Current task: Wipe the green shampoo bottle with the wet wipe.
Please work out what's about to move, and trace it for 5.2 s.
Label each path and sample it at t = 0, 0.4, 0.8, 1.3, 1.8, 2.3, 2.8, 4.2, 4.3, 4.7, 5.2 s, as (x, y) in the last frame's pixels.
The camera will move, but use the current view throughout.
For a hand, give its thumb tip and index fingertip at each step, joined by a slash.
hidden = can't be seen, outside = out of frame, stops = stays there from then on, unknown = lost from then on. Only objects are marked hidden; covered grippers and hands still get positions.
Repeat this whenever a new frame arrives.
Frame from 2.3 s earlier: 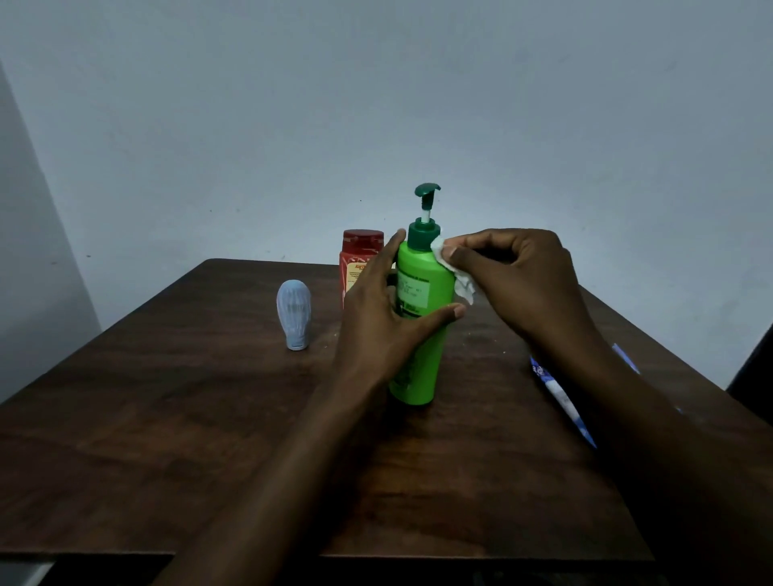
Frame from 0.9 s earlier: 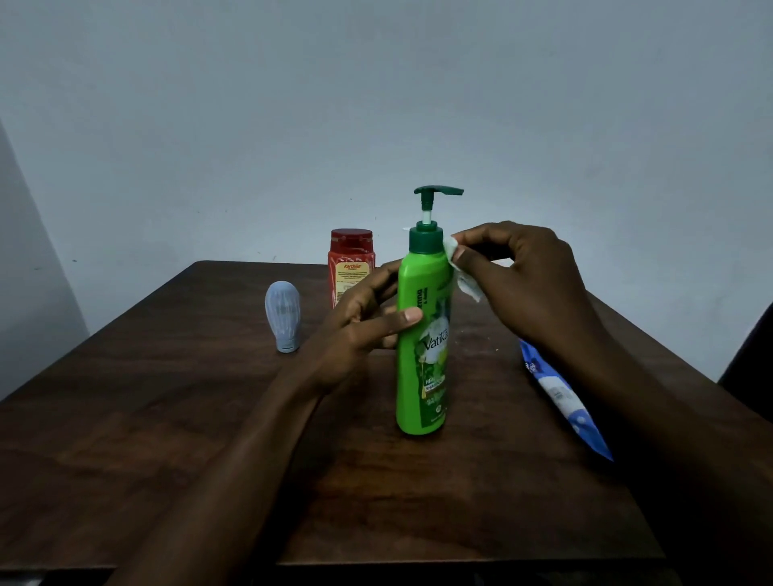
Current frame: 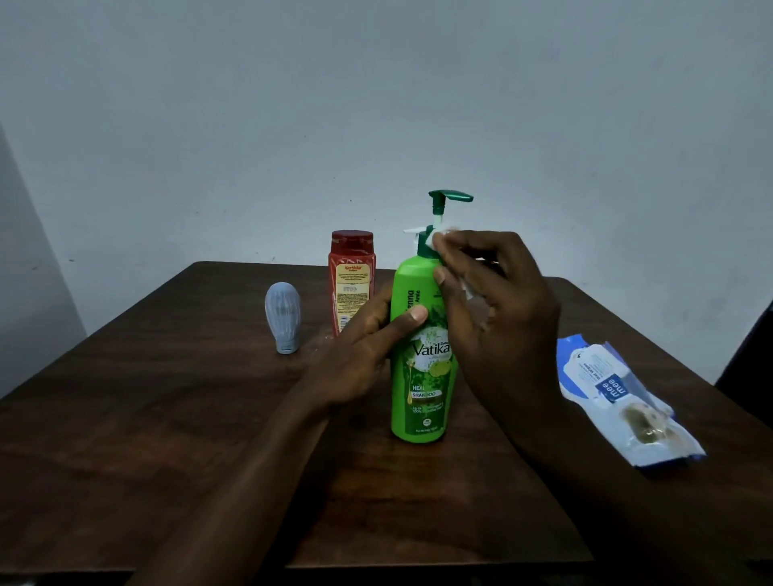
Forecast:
green shampoo pump bottle: (424, 340) (420, 341) (423, 339) (430, 348) (429, 343) (412, 339) (414, 338) (408, 339) (407, 339) (405, 338) (405, 327)
white wet wipe: (444, 234) (441, 260) (453, 242) (421, 245) (468, 260) (412, 268) (388, 371) (401, 424) (394, 434) (401, 428) (435, 360)
left hand: (423, 307)/(438, 283) (426, 305)/(439, 282) (418, 306)/(436, 282) (423, 308)/(438, 290) (417, 308)/(436, 286) (368, 275)/(415, 273) (350, 281)/(421, 284) (373, 288)/(436, 313) (373, 288)/(436, 315) (368, 286)/(430, 311) (373, 273)/(441, 300)
right hand: (455, 267)/(453, 231) (441, 283)/(421, 245) (464, 260)/(454, 234) (490, 173)/(400, 241) (495, 249)/(447, 233) (387, 374)/(417, 279) (400, 475)/(389, 378) (443, 502)/(404, 426) (432, 509)/(390, 439) (427, 483)/(399, 428) (447, 388)/(433, 344)

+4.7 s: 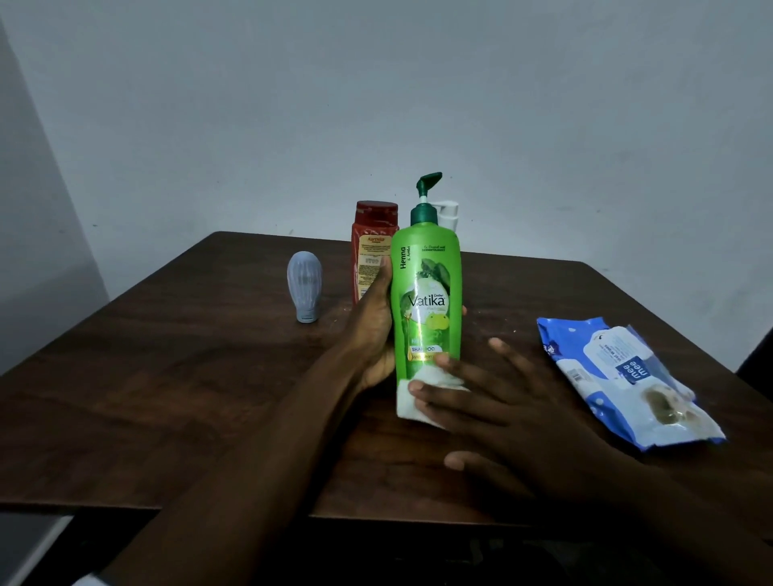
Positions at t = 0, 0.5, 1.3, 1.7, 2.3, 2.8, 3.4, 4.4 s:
green shampoo pump bottle: (428, 309) (430, 297) (439, 279) (439, 269) (442, 273) (443, 262) (437, 273) (461, 288)
white wet wipe: (423, 394) (463, 327) (531, 308) (532, 282) (526, 283) (480, 326) (534, 289) (510, 248)
left hand: (394, 256)/(453, 284) (400, 241)/(468, 271) (397, 230)/(465, 243) (390, 224)/(457, 230) (400, 235)/(459, 237) (392, 225)/(454, 229) (392, 231)/(453, 236) (447, 225)/(464, 236)
right hand: (447, 447)/(420, 394) (474, 354)/(461, 312) (544, 327)/(543, 293) (544, 323)/(555, 293) (513, 339)/(515, 317) (509, 360)/(499, 333) (547, 300)/(554, 269) (510, 229)/(516, 200)

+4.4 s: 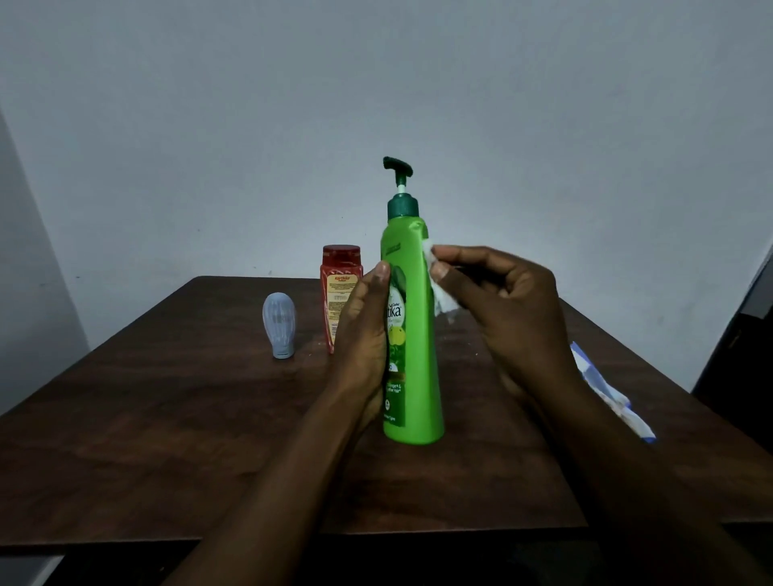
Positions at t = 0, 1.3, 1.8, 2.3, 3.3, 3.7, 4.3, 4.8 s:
green shampoo pump bottle: (409, 320) hidden hidden (383, 354) (387, 360) stops
white wet wipe: (438, 286) (379, 284) (364, 433) (392, 310) (388, 248) (412, 253) (395, 249) (428, 183)
right hand: (438, 271)/(438, 249) (392, 300)/(390, 282) (379, 445)/(360, 434) (406, 325)/(402, 307) (409, 239)/(403, 218) (416, 239)/(421, 218) (395, 246)/(409, 236) (440, 168)/(444, 141)

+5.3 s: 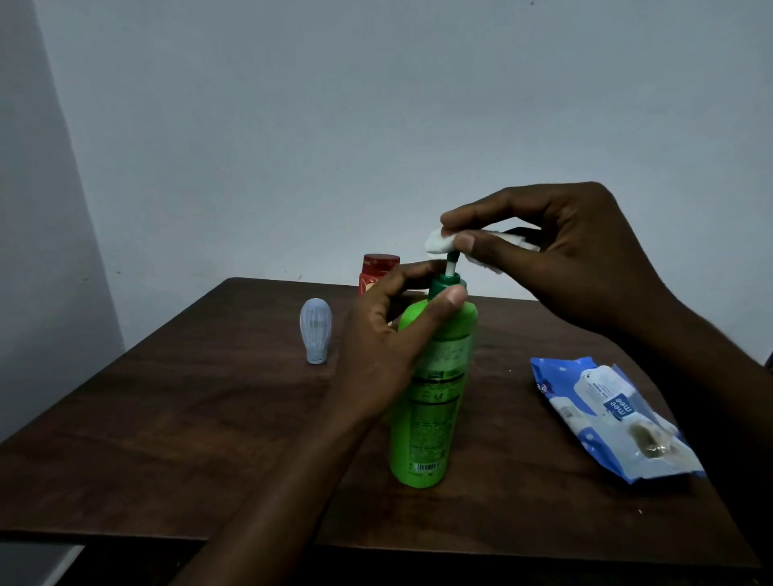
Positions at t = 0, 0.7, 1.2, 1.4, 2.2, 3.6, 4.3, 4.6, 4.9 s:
green shampoo pump bottle: (432, 382) (444, 384) (450, 385) (442, 382) (444, 380) (443, 378) (435, 378) stops
white wet wipe: (452, 242) (479, 237) (487, 229) (469, 241) (476, 217) (498, 284) (479, 281) stops
left hand: (459, 289)/(456, 263) (453, 292)/(451, 267) (483, 297)/(464, 277) (465, 289)/(466, 267) (463, 291)/(470, 267) (466, 291)/(477, 270) (447, 293)/(464, 272) (445, 295)/(462, 270) (441, 294)/(460, 261)
right hand: (461, 236)/(450, 220) (474, 232)/(465, 219) (496, 225)/(479, 207) (507, 249)/(460, 220) (513, 240)/(482, 195) (494, 291)/(490, 262) (477, 277)/(470, 276) (488, 273)/(477, 275) (471, 260)/(463, 278)

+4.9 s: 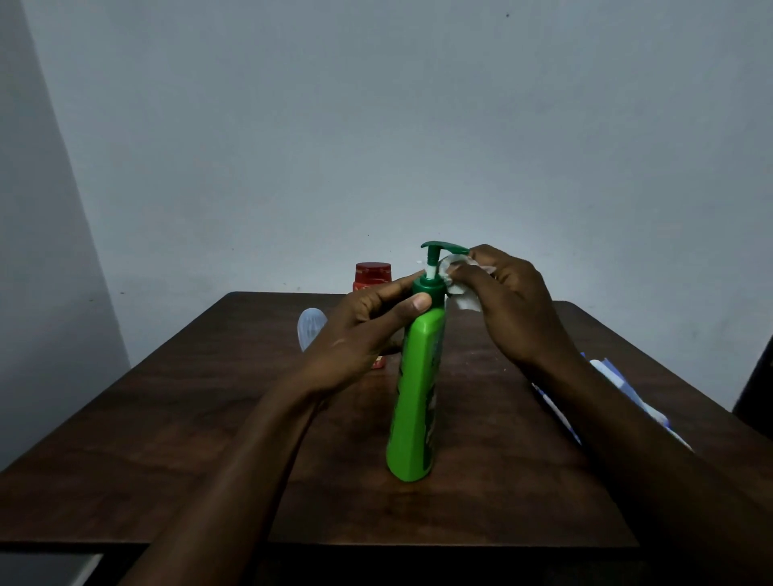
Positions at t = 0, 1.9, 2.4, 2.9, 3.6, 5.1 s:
green shampoo pump bottle: (418, 377) (407, 387) (413, 383) (420, 379) (455, 362) (489, 301)
white wet wipe: (463, 280) (419, 314) (436, 367) (455, 426) (484, 381) (509, 313)
left hand: (424, 299)/(441, 267) (375, 295)/(387, 294) unknown
right hand: (452, 265)/(446, 283) (427, 324)/(416, 304) unknown

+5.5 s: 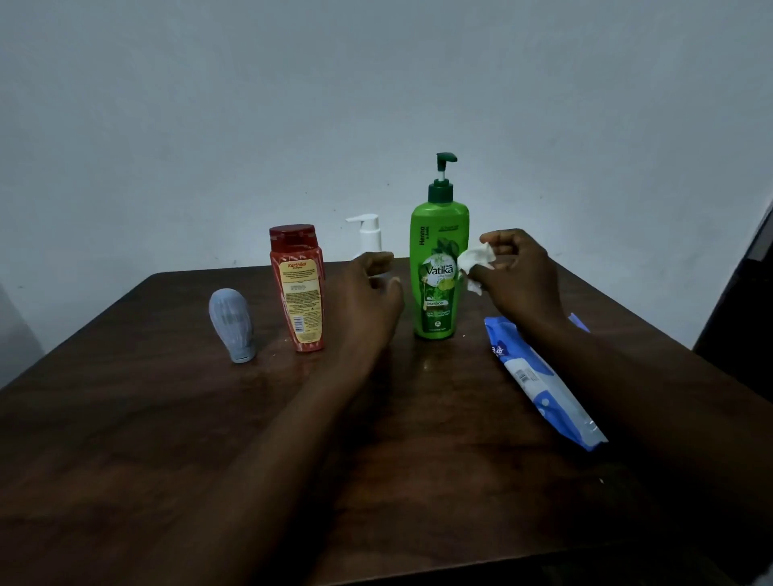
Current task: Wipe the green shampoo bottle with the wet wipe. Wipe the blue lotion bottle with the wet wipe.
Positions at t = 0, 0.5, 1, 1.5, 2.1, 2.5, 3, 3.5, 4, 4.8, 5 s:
white wet wipe: (476, 262) (435, 292) (418, 315) (364, 327) (391, 452) (368, 390) (358, 337) (360, 451) (342, 344) (342, 411) (339, 464)
blue lotion bottle with white pump: (368, 236) (369, 294) (352, 372) (305, 412) (306, 411) (275, 422) (269, 421) (267, 420) (243, 424) (216, 436) (234, 428)
left hand: (393, 280)/(386, 253) (385, 239)/(357, 224) (360, 271)/(367, 275) (360, 297)/(361, 294) (364, 297)/(359, 292) (354, 300)/(354, 294) (342, 301)/(354, 291) (330, 298)/(350, 281) (319, 286)/(346, 284) (311, 285)/(344, 287) (318, 282)/(343, 285)
right hand: (466, 263)/(482, 241) (429, 294)/(432, 271) (414, 316)/(413, 292) (383, 329)/(361, 313) (390, 468)/(387, 447) (385, 408)/(372, 388) (369, 342)/(356, 325) (366, 459)/(357, 444) (343, 349)/(335, 332) (341, 417)/(333, 402) (342, 469)/(334, 456)

